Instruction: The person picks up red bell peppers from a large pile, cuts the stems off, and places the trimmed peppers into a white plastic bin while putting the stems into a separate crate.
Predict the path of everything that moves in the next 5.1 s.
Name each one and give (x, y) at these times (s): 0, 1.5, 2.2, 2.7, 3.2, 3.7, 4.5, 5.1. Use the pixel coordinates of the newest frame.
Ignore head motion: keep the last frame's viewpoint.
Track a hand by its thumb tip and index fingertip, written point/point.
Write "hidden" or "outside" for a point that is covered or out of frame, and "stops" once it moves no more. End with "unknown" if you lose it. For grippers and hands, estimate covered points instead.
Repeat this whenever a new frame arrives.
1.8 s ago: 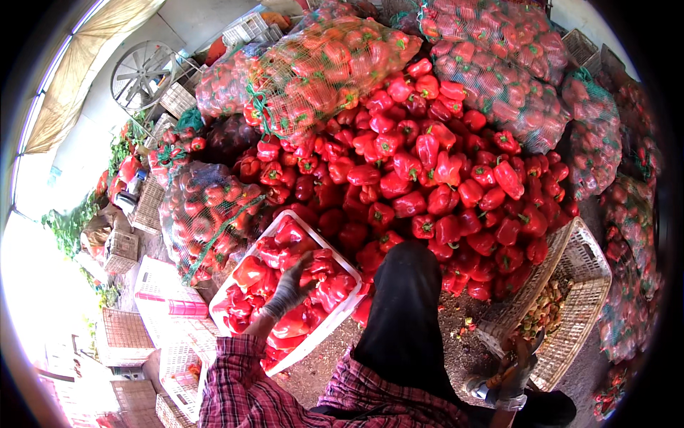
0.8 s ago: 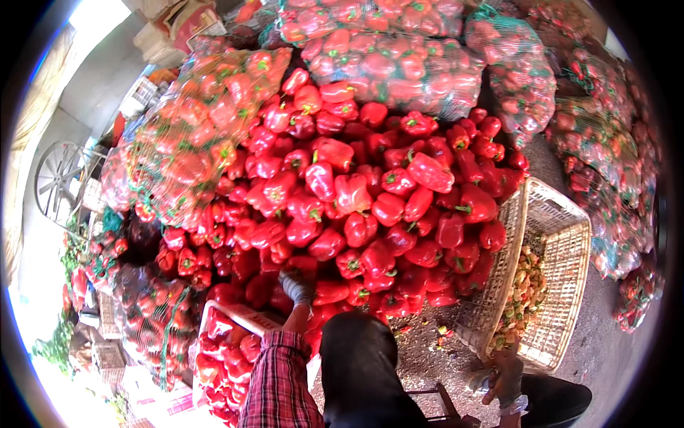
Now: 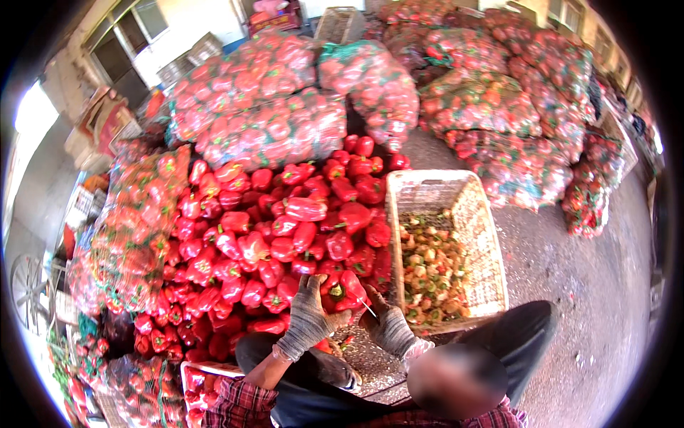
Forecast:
curved knife with wooden handle: (369, 309) hidden (414, 327) (401, 329) (441, 313) (411, 330) (436, 319) (457, 309)
red bell pepper: (342, 292) (414, 340) (409, 333) (412, 323) (412, 328) (407, 323) (394, 336) (203, 350)
pepper stem with seed core: hidden (390, 326) hidden hidden (430, 323) hidden hidden hidden
left hand: (347, 313)/(324, 277) (390, 353)/(395, 325) (392, 358)/(390, 328) (389, 351)/(384, 330) (393, 344)/(391, 326) (384, 330)/(389, 322) (365, 352)/(361, 342) (205, 368)/(199, 359)
right hand: (363, 319)/(370, 285) (430, 326)/(416, 319) (400, 348)/(400, 346) (394, 341)/(402, 326) (447, 313)/(428, 314) (405, 330)/(410, 315) (402, 339)/(402, 327) (441, 313)/(434, 311)

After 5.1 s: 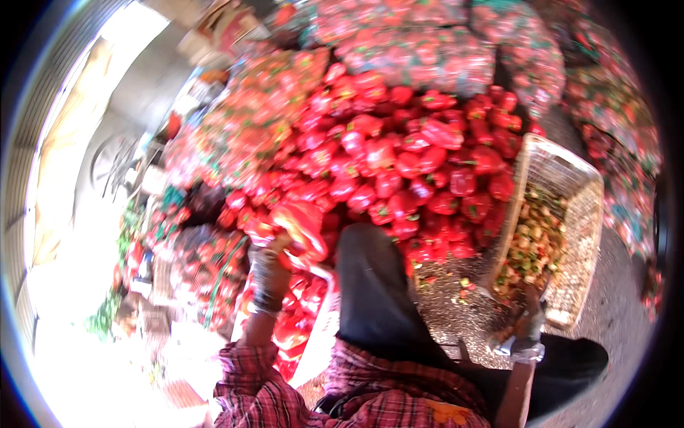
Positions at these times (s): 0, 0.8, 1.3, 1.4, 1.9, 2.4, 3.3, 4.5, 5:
curved knife with wooden handle: (543, 293) (535, 294) (530, 295) (536, 301) (528, 299) (466, 260) hidden (532, 291) (518, 292)
red bell pepper: (299, 230) (248, 302) (250, 298) (250, 298) hidden hidden hidden hidden hidden
red bell pepper: hidden hidden hidden hidden hidden (373, 196) (491, 261) (491, 284) (493, 296)
pepper stem with seed core: hidden hidden hidden hidden hidden hidden hidden (488, 282) (507, 284)
left hand: (291, 251)/(289, 240) (270, 326)/(259, 312) (334, 230)/(335, 223) (335, 232)/(336, 225) (335, 243)/(319, 223) (378, 213)/(364, 187) (495, 261)/(491, 252) (482, 304)/(492, 273) (485, 313)/(502, 283)
right hand: (529, 289)/(523, 285) (490, 324)/(512, 291) (512, 307)/(515, 302) (516, 306)/(516, 306) (517, 302)/(509, 307) (455, 271)/(464, 248) (489, 316)/(492, 305) (521, 287)/(522, 281) (503, 297)/(499, 293)

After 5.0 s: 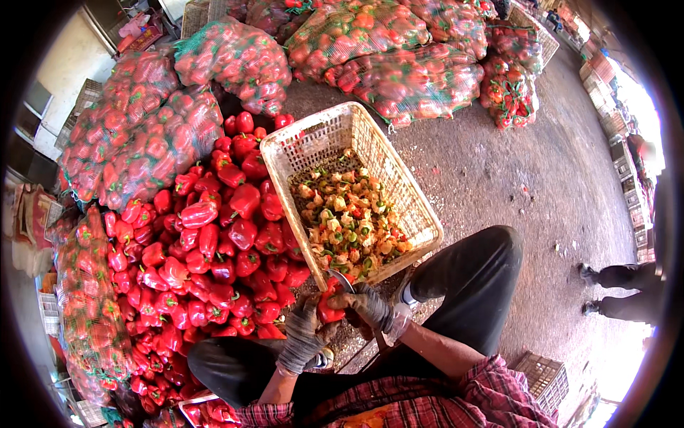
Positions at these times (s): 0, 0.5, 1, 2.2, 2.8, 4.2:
curved knife with wooden handle: (344, 284) (358, 267) hidden (376, 252) (364, 261) (296, 294)
red bell pepper: (332, 303) (330, 311) (339, 306) outside outside hidden
pepper stem with seed core: (325, 290) (340, 278) hidden hidden hidden hidden
left hand: (339, 321)/(323, 291) (328, 314)/(324, 298) (338, 318)/(325, 295) outside outside (270, 291)/(245, 270)
right hand: (332, 303)/(330, 300) (367, 258)/(344, 269) (337, 291)/(344, 287) (364, 258)/(359, 266) (356, 298)/(355, 279) (296, 315)/(289, 296)

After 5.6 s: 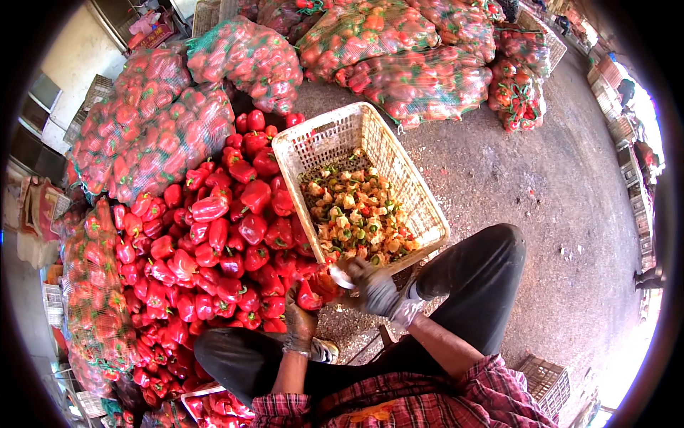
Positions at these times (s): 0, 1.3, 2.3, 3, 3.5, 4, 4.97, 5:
curved knife with wooden handle: (342, 278) (330, 300) (377, 257) (333, 272) (289, 286) (324, 266) (311, 285) (301, 286)
red bell pepper: (316, 289) (310, 290) (317, 298) (338, 304) (239, 343) outside hidden hidden
long red bell pepper: (222, 338) (222, 338) (222, 338) (222, 338) (222, 338) (222, 338) (214, 318) (204, 312)
left hand: (298, 287)/(302, 277) (323, 303)/(314, 290) (297, 291)/(312, 282) (310, 305)/(334, 286) (236, 347)/(216, 334) outside (213, 327)/(207, 321) (205, 324)/(200, 317)
right hand: (342, 297)/(339, 264) (325, 327)/(323, 305) (375, 233)/(360, 245) (343, 296)/(344, 292) (274, 306)/(273, 287) (327, 280)/(329, 278) (311, 303)/(308, 292) (299, 306)/(295, 292)

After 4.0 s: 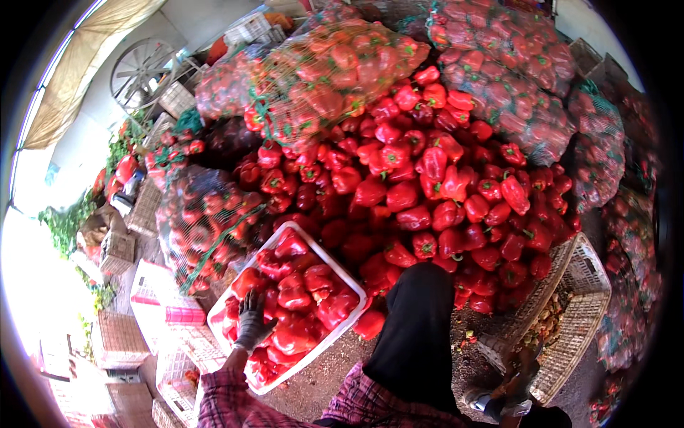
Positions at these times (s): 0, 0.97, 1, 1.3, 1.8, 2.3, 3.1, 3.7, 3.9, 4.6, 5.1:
curved knife with wooden handle: (538, 345) (509, 335) (509, 329) (540, 298) (540, 367) (519, 370) (530, 366) (538, 363) (531, 357) (464, 298) (501, 345)
long red bell pepper: (400, 255) (418, 236) (427, 226) (525, 261) (535, 351) (520, 372) (484, 374) (490, 375) (496, 375) (443, 304) (485, 331)
left hand: (280, 317)/(267, 288) (414, 243)/(408, 228) (422, 238)/(416, 223) (515, 278)/(511, 239) (533, 361)/(540, 336) (515, 375)/(525, 356) (483, 360)/(487, 358) (487, 379)/(498, 360) (488, 375)/(503, 358) (460, 313)/(465, 304) (480, 333)/(478, 313)
right hand: (529, 353)/(525, 351) (497, 344)/(497, 332) (496, 337)/(497, 323) (526, 307)/(536, 282) (534, 371)/(562, 358) (519, 372)/(548, 355) (504, 374)/(522, 350) (519, 366)/(530, 348) (519, 349)/(524, 336) (443, 331)/(435, 296) (496, 346)/(481, 362)

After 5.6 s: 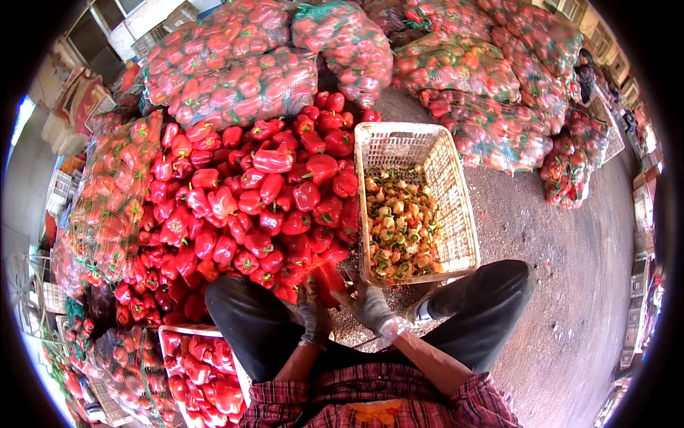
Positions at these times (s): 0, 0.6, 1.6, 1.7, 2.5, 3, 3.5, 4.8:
curved knife with wooden handle: (351, 289) (373, 272) (395, 263) (409, 269) (388, 262) (369, 255) (381, 278) (388, 264)
long red bell pepper: (327, 280) (347, 283) (346, 290) (352, 288) (371, 279) (213, 301) (198, 368) hidden
pepper stem with seed core: hidden (339, 303) (382, 272) (394, 262) hidden hidden hidden hidden
left hand: (307, 279)/(311, 272) (323, 281)/(337, 271) (318, 278)/(338, 272) (321, 279)/(339, 270) (357, 293)/(361, 273) (212, 303)/(203, 297) (238, 378)/(208, 369) (209, 284)/(214, 281)
right hand: (337, 292)/(341, 288) (361, 275)/(360, 282) (387, 275)/(376, 268) (397, 264)/(392, 260) (393, 288)/(390, 279) (354, 266)/(348, 265) (369, 301)/(363, 292) (375, 275)/(370, 278)

